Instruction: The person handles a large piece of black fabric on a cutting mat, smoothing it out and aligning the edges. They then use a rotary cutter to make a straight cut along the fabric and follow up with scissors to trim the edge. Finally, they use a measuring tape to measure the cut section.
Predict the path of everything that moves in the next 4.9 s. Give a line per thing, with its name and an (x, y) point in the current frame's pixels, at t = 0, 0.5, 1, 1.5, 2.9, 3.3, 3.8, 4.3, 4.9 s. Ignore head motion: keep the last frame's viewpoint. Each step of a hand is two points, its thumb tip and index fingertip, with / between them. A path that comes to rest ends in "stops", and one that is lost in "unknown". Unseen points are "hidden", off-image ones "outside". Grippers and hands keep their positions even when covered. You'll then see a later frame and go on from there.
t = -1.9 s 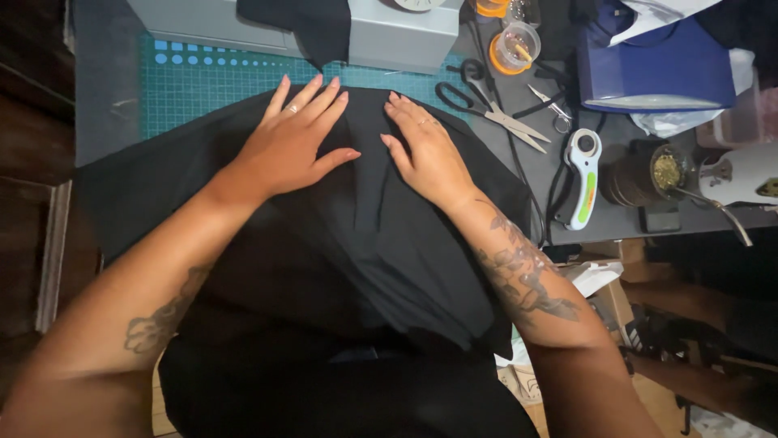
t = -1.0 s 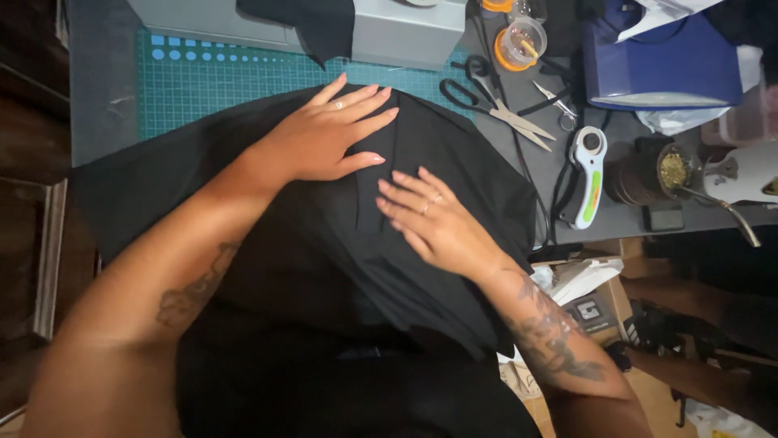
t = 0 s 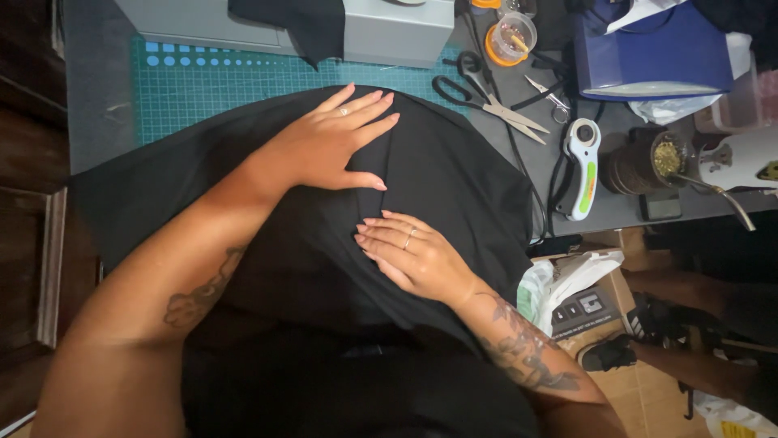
left hand: (384, 190)/(398, 118) (379, 153)/(392, 120) (385, 153)/(396, 111) (386, 162)/(394, 112) (385, 213)/(397, 113) (386, 177)/(396, 110) (388, 204)/(399, 110) (389, 212)/(396, 111) (394, 208)/(402, 106)
right hand: (368, 254)/(359, 242) (370, 216)/(366, 203) (372, 224)/(367, 209) (397, 167)/(383, 144) (417, 239)/(390, 223) (392, 247)/(372, 226) (371, 266)/(365, 248) (376, 257)/(371, 238) (525, 198)/(523, 182)

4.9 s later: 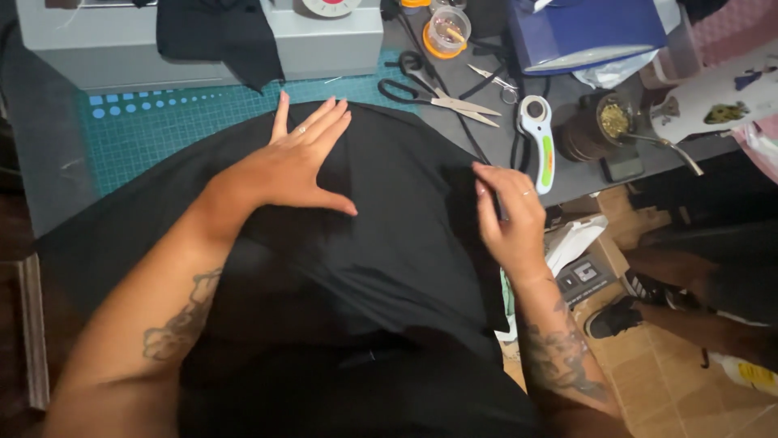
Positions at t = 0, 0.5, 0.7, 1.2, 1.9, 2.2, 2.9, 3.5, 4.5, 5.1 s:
left hand: (358, 215)/(351, 116) (343, 163)/(345, 131) (354, 173)/(350, 134) (343, 170)/(343, 142) (355, 174)/(354, 138) (347, 158)/(345, 150) (348, 172)/(346, 159) (344, 163)/(347, 126) (349, 186)/(347, 124) (349, 206)/(351, 130)
right hand: (481, 184)/(475, 170) (504, 196)/(500, 183) (515, 203)/(512, 191) (529, 207)/(524, 195) (519, 207)/(512, 195) (517, 205)/(508, 193) (509, 212)/(499, 198) (341, 230)/(335, 196) (493, 179)/(504, 157) (532, 164)/(561, 158)

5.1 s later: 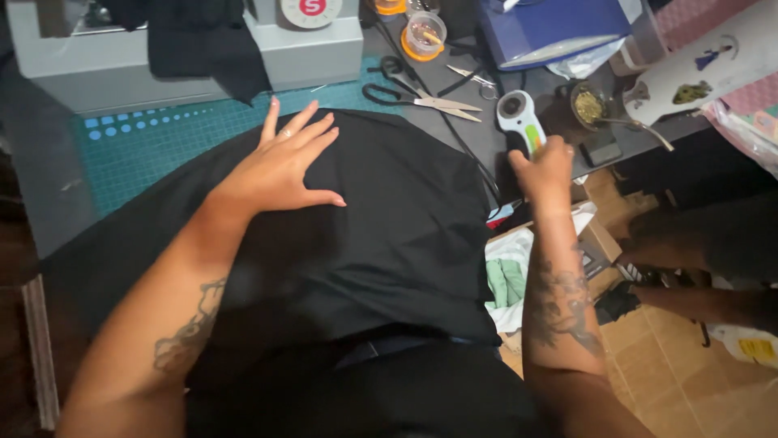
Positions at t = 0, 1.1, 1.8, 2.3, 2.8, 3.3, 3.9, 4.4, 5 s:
white and green rotary cutter: (525, 130) (383, 257) (367, 266) (363, 264) (364, 263) (391, 246) (458, 207) (417, 188) (403, 125)
left hand: (341, 205)/(337, 132) (348, 229)/(346, 139) (351, 228)/(345, 135) (351, 227)/(346, 137) (354, 229)/(345, 137) (356, 202)/(339, 122) (330, 155)/(327, 118) (328, 141)/(328, 125) (331, 147)/(329, 118)
right hand: (515, 154)/(543, 146) (389, 297)/(403, 232) (378, 300)/(386, 242) (374, 299)/(384, 242) (379, 301)/(383, 241) (400, 280)/(417, 231) (447, 239)/(463, 200) (419, 202)/(427, 166) (415, 138)/(410, 104)

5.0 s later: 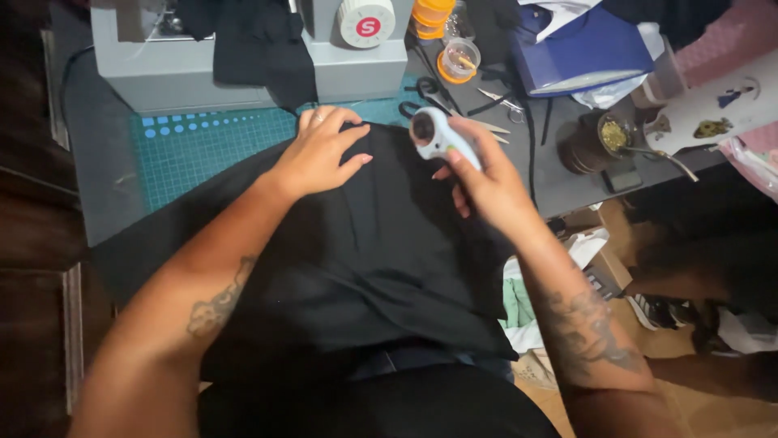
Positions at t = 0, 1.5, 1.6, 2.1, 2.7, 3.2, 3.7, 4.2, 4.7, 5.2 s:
white and green rotary cutter: (446, 141) (472, 160) (477, 162) (479, 169) (466, 221) (419, 230) (458, 226) (457, 241) (460, 232) (453, 236)
left hand: (366, 158)/(366, 131) (367, 158)/(349, 109) (367, 152)/(352, 106) (364, 160)/(369, 130) (363, 170)/(365, 143) (313, 197)/(300, 147) (361, 167)/(365, 147) (382, 188)/(374, 137) (371, 170)/(372, 151) (367, 189)/(374, 174)
right hand: (454, 154)/(451, 122) (463, 188)/(487, 153) (465, 186)/(491, 152) (457, 194)/(486, 158) (451, 244)/(468, 207) (411, 258)/(429, 213) (441, 253)/(460, 211) (450, 266)/(466, 225) (460, 259)/(469, 224) (449, 264)/(462, 225)

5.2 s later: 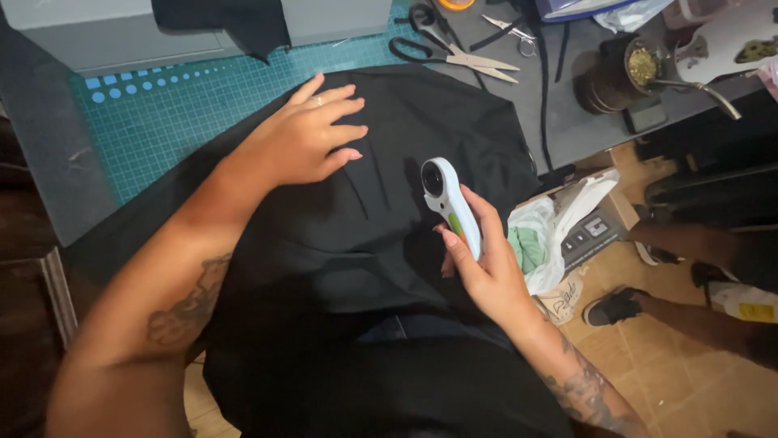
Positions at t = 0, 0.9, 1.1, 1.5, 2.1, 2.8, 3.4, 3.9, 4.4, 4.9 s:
large black fabric: (328, 201) (330, 208) (331, 209) (326, 209) (324, 211) (320, 213) (318, 213) (317, 211) stops
white and green rotary cutter: (451, 206) (436, 234) (428, 234) (416, 233) (413, 231) (410, 227) (410, 232) (407, 217) stops
left hand: (355, 154)/(361, 136) (369, 242)/(386, 210) (367, 244)/(382, 216) (367, 243)/(380, 216) (369, 242)/(379, 215) (368, 244)/(383, 214) (368, 245)/(384, 214) (370, 240)/(379, 198) (369, 211)/(379, 186) (359, 204)/(377, 189)
right hand: (448, 238)/(462, 191) (439, 264)/(443, 210) (431, 262)/(432, 211) (417, 252)/(421, 201) (414, 253)/(416, 201) (411, 252)/(412, 201) (413, 257)/(413, 206) (409, 241)/(410, 190) (412, 242)/(414, 191) (407, 238)/(409, 186)

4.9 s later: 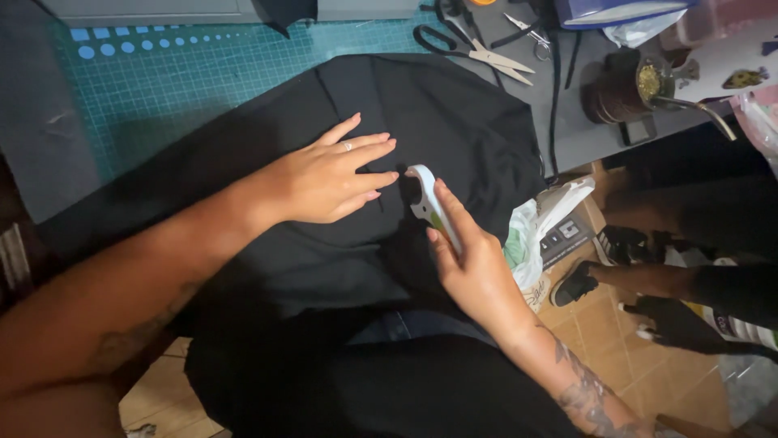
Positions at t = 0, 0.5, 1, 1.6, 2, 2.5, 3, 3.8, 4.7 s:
white and green rotary cutter: (432, 207) (424, 190) (423, 187) (423, 182) (419, 172) (413, 163) (413, 154) (407, 134) (400, 106)
left hand: (375, 195)/(393, 180) (373, 192)/(391, 181) (374, 167)/(382, 158) (365, 158)/(387, 141) (366, 161)/(382, 121) (370, 134)/(381, 120) (367, 127)/(379, 98) (368, 130)/(372, 85) (367, 133)/(360, 66)
right hand: (431, 232)/(435, 179) (424, 217)/(431, 165) (421, 209)/(429, 155) (423, 208)/(430, 158) (419, 199)/(425, 148) (414, 189)/(420, 137) (413, 181)/(420, 130) (408, 160)/(413, 110) (400, 134)/(406, 83)

